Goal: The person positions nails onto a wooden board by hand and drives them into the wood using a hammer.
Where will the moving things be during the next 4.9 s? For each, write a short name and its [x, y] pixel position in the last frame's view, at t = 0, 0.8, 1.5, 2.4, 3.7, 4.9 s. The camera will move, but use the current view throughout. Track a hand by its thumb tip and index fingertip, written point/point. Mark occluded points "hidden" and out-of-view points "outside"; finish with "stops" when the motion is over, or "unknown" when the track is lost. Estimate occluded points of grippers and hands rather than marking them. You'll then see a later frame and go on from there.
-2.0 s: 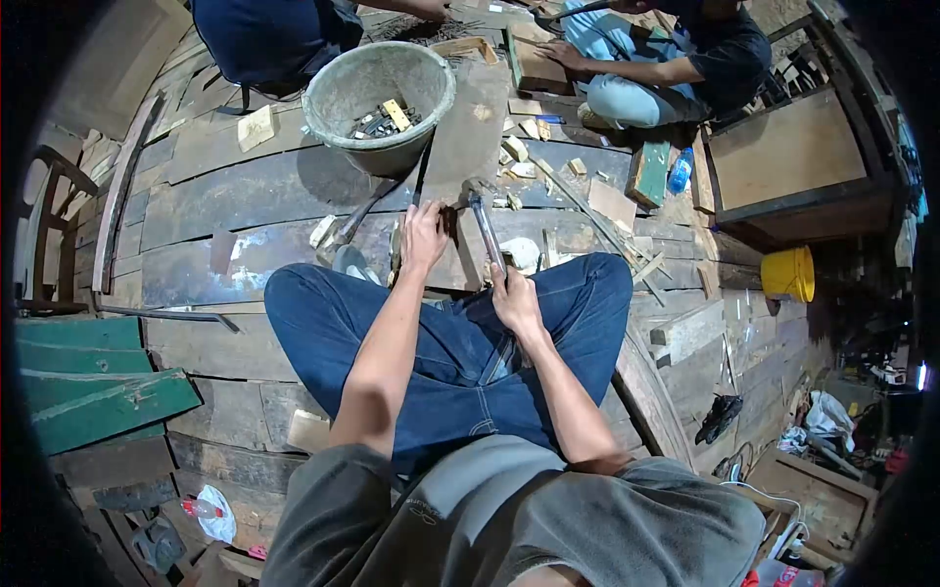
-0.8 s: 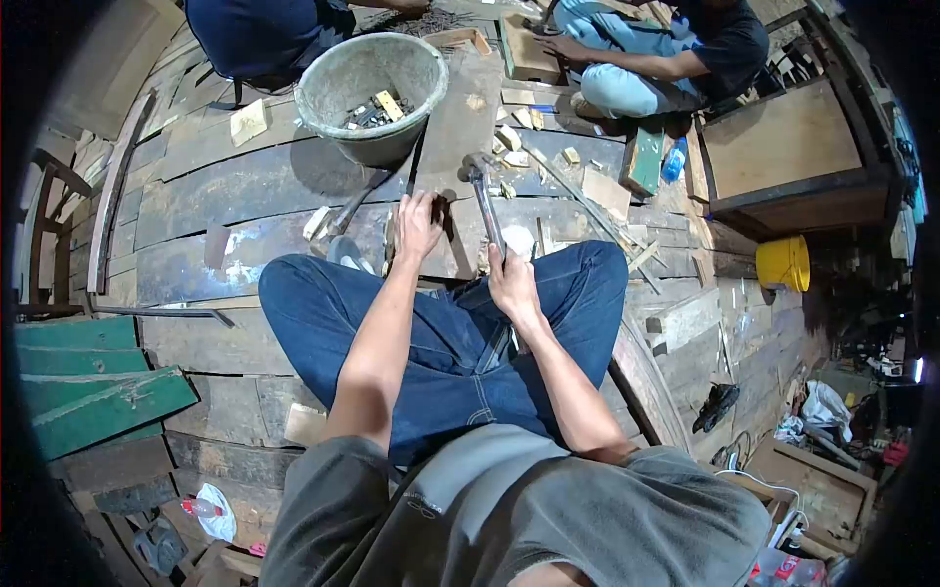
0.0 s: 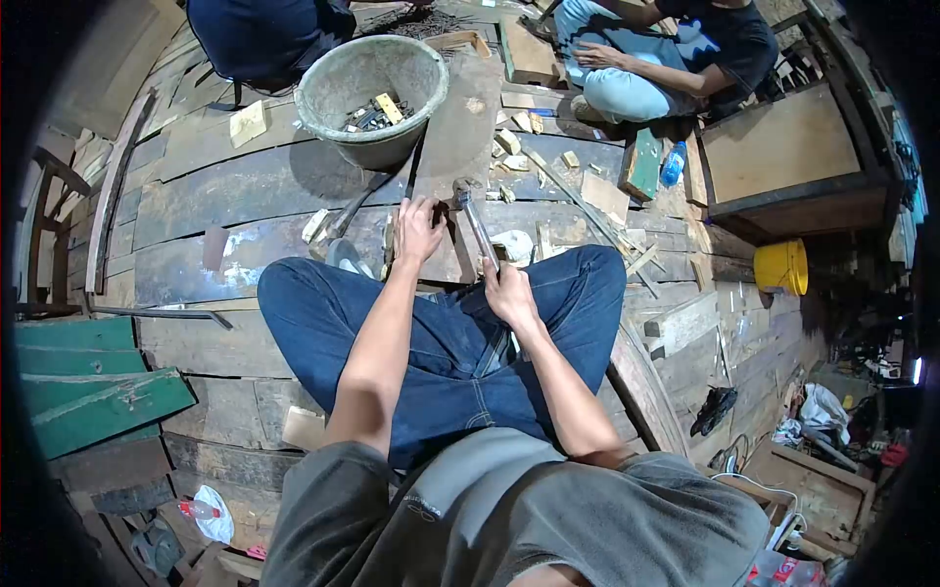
claw hammer: [479, 230] [481, 226] [482, 220] [485, 222] [493, 215] [482, 227]

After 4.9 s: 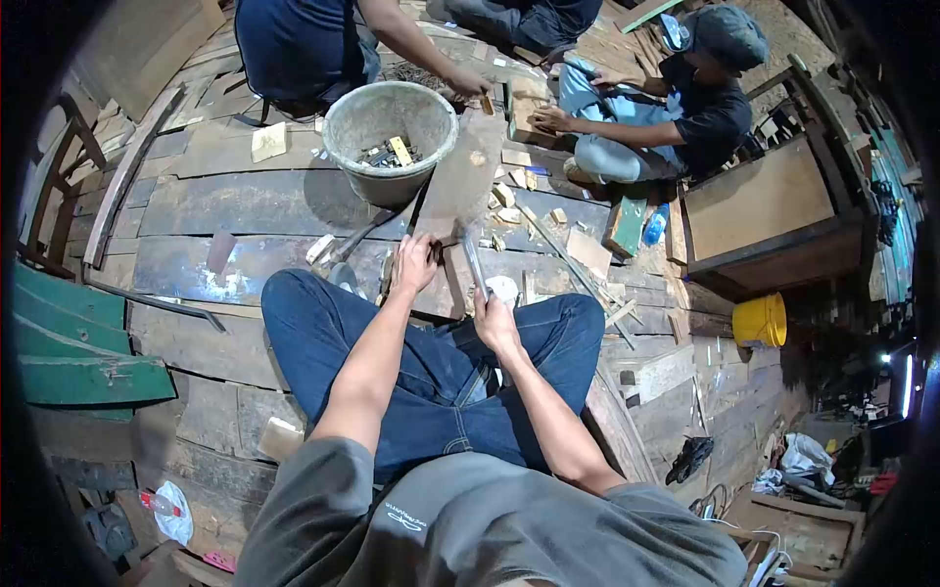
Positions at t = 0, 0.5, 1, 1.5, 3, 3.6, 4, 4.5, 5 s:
claw hammer: [474, 266] [489, 254] [574, 221] [588, 198] [510, 294] [510, 287] [513, 288] [519, 292] [519, 295]
long metal nail: [441, 244] [442, 244] [446, 241] [449, 238] [462, 191] [454, 204] [431, 231] [429, 247] [431, 251]
left hand: [430, 253]/[430, 240] [433, 250]/[431, 245] [439, 251]/[440, 240] [434, 243]/[433, 240] [445, 205]/[454, 212] [446, 207]/[454, 217] [417, 230]/[418, 243] [420, 250]/[410, 253] [433, 264]/[417, 252]
right hand: [480, 287]/[485, 305] [485, 282]/[487, 302] [575, 224]/[566, 245] [590, 195]/[583, 212] [509, 294]/[516, 320] [511, 291]/[516, 317] [513, 289]/[516, 315] [519, 293]/[518, 318] [517, 296]/[516, 321]

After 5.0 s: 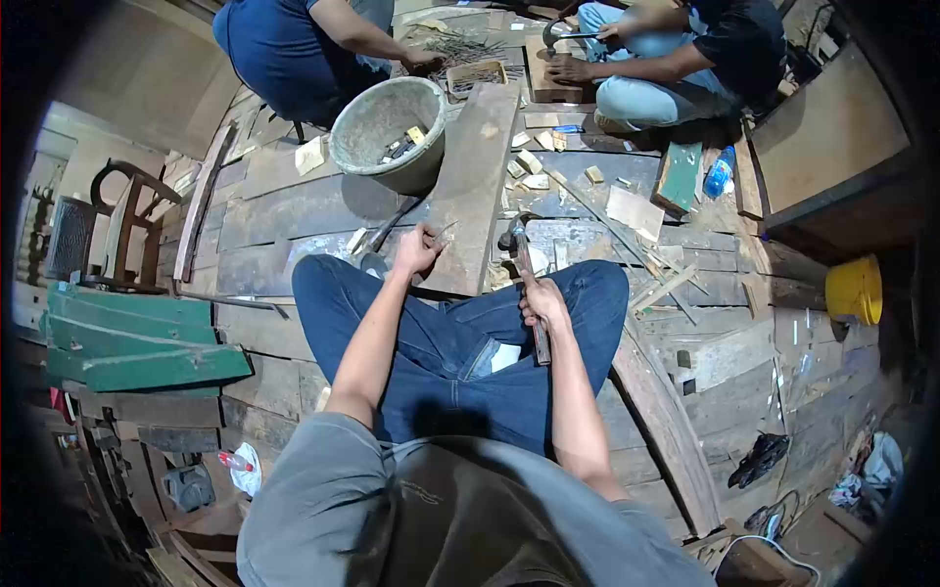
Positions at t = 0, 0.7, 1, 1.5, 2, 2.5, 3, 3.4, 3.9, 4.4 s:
claw hammer: [526, 269] [523, 270] [521, 270] [518, 260] [522, 250] [526, 255] [530, 256] [505, 246] [469, 280] [464, 278]
long metal nail: [442, 232] [447, 232] [441, 234] [427, 237] [433, 233] [433, 252] [443, 249] [444, 251] [444, 248] [447, 243]
left hand: [444, 244]/[429, 235] [443, 246]/[436, 241] [430, 242]/[432, 240] [417, 237]/[416, 232] [425, 240]/[425, 234] [432, 258]/[427, 260] [444, 256]/[440, 258] [446, 252]/[452, 259] [440, 244]/[448, 243] [442, 237]/[450, 238]
right hand: [523, 269]/[525, 296] [523, 269]/[527, 293] [522, 268]/[528, 293] [520, 262]/[524, 288] [524, 255]/[527, 279] [524, 256]/[527, 279] [528, 258]/[530, 283] [502, 268]/[516, 293] [468, 306]/[484, 320] [468, 304]/[485, 317]

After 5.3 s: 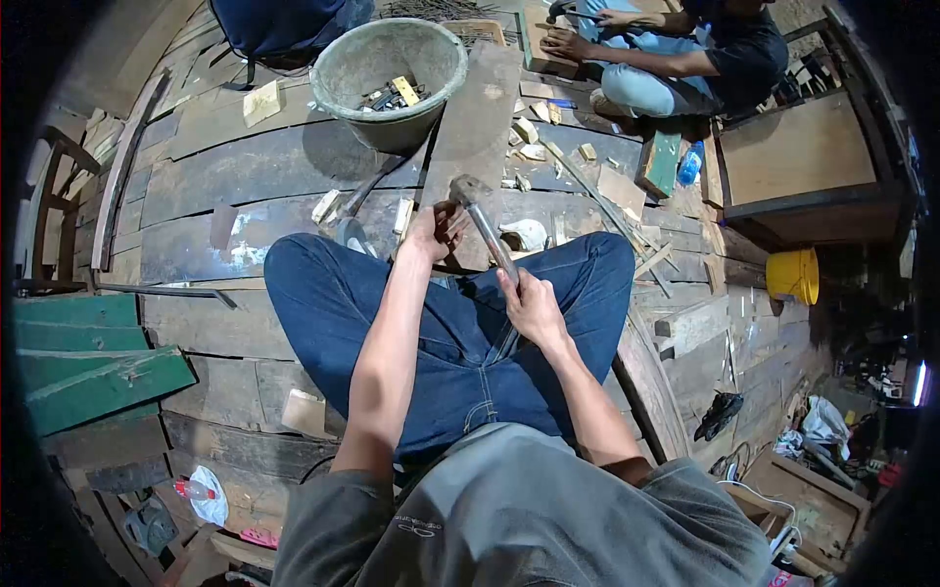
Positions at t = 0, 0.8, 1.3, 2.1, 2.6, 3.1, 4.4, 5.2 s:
claw hammer: [493, 241] [553, 224] [551, 234] [550, 233] [549, 233] [550, 233] [494, 275] [532, 253]
long metal nail: [451, 207] [445, 221] [442, 212] [446, 220] [449, 217] [447, 222] [369, 182] [418, 207]
left hand: [440, 206]/[452, 201] [441, 232]/[435, 234] [426, 215]/[425, 211] [449, 222]/[439, 231] [448, 224]/[442, 228] [446, 229]/[450, 234] [364, 183]/[362, 192] [430, 238]/[424, 241]
right hand: [502, 271]/[513, 285] [555, 241]/[552, 272] [554, 247]/[553, 274] [551, 243]/[552, 271] [552, 243]/[553, 271] [554, 246]/[556, 274] [527, 294]/[544, 287] [548, 280]/[559, 289]

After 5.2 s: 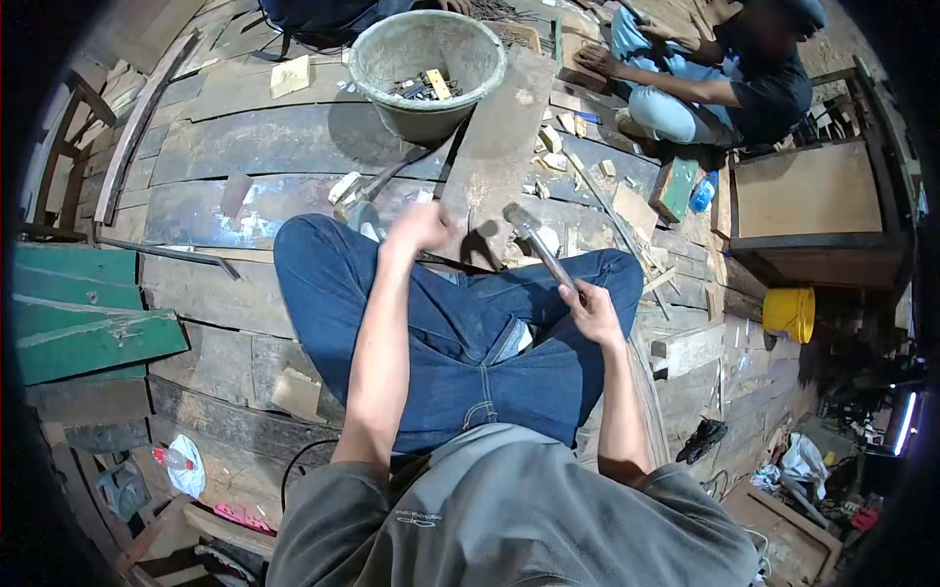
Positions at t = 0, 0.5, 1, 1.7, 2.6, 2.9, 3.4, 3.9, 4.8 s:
long metal nail: [440, 200] [466, 219] [467, 215] [470, 213] [474, 201] [473, 204] [484, 209] [479, 202] [479, 198]
left hand: [450, 233]/[443, 234] [460, 222]/[451, 225] [460, 222]/[455, 224] [466, 221]/[463, 225] [464, 205]/[459, 209] [469, 208]/[469, 197] [475, 201]/[473, 196] [469, 198]/[468, 197] [471, 184]/[471, 183]

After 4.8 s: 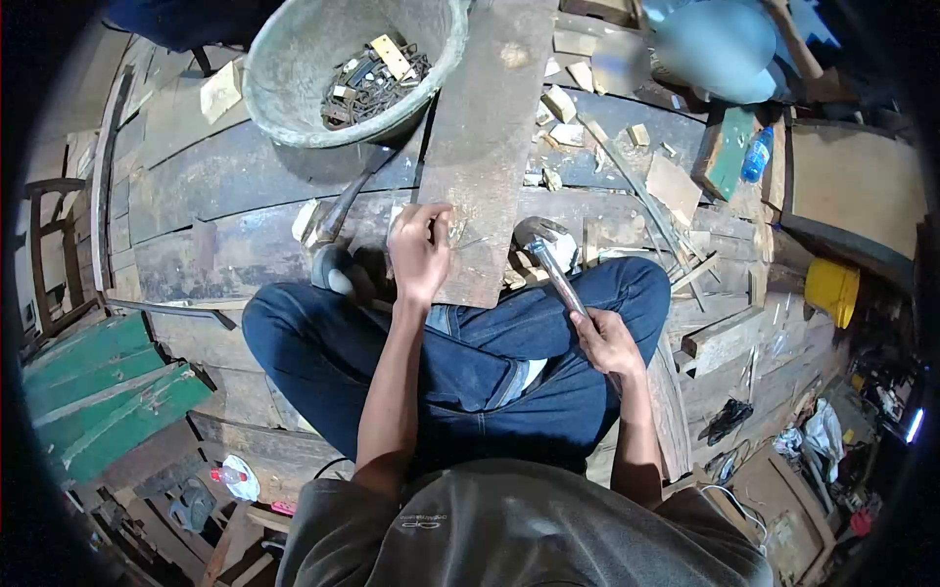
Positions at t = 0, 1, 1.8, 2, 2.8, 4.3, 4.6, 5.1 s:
claw hammer: [562, 285] [566, 325] [562, 328] [562, 321] [560, 326] [561, 317] stops
left hand: [444, 216]/[445, 212] [450, 236]/[437, 223] [454, 235]/[444, 224] [455, 229]/[439, 219] [440, 236]/[432, 231] [447, 239]/[437, 227] [450, 234]/[437, 217] [443, 226]/[435, 215]
right hand: [574, 315]/[581, 339] [567, 344]/[575, 351] [566, 352]/[577, 349] [567, 350]/[575, 344] [564, 349]/[576, 348] [566, 348]/[575, 349] [567, 350]/[576, 351] [564, 342]/[573, 340]

